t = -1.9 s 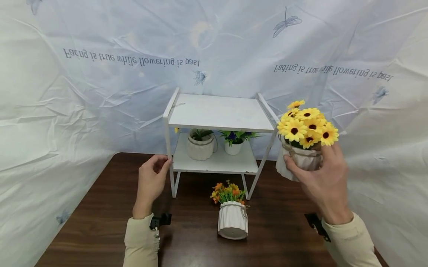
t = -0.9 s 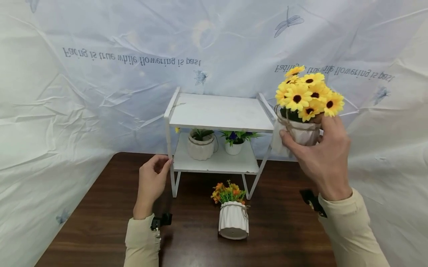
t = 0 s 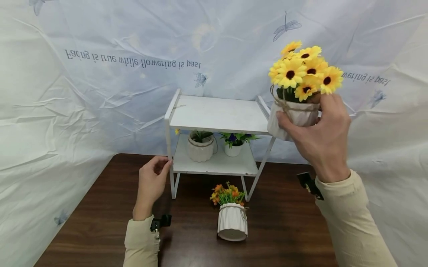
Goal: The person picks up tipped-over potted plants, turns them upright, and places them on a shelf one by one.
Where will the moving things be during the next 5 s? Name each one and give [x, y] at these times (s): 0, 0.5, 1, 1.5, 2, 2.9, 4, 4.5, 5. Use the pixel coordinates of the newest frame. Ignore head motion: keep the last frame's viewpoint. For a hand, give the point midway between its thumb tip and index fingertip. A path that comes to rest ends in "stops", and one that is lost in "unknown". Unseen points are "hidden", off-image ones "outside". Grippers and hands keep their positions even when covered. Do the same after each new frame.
white pot of yellow sunflowers: [298, 99] [287, 89] [271, 84] [257, 82] [251, 88] stops
right hand: [295, 103] [283, 97] [268, 93] [256, 89] [252, 92] [249, 92] [252, 105] [254, 120] [258, 134]

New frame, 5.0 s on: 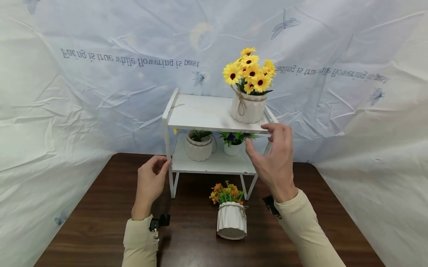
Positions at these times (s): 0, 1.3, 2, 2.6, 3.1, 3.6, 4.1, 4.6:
right hand: [257, 133] [233, 171] [227, 184] [222, 195] [220, 200] [225, 205] [228, 211] [226, 210]

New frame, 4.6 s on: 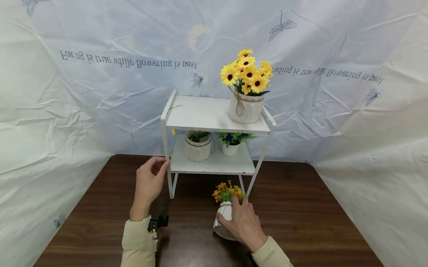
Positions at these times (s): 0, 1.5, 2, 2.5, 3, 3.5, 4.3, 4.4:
white pot of orange and yellow flowers: [229, 209] [228, 209] [225, 210] [222, 207] [221, 207] [221, 205] [219, 200] [219, 199]

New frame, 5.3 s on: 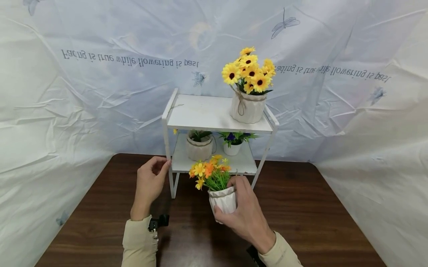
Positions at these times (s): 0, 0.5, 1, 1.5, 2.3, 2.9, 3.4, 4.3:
white pot of orange and yellow flowers: [219, 188] [216, 184] [212, 182] [209, 178] [204, 164] [204, 143] [205, 124] [200, 94]
right hand: [223, 199] [220, 195] [215, 194] [212, 189] [206, 176] [206, 154] [205, 137] [199, 104]

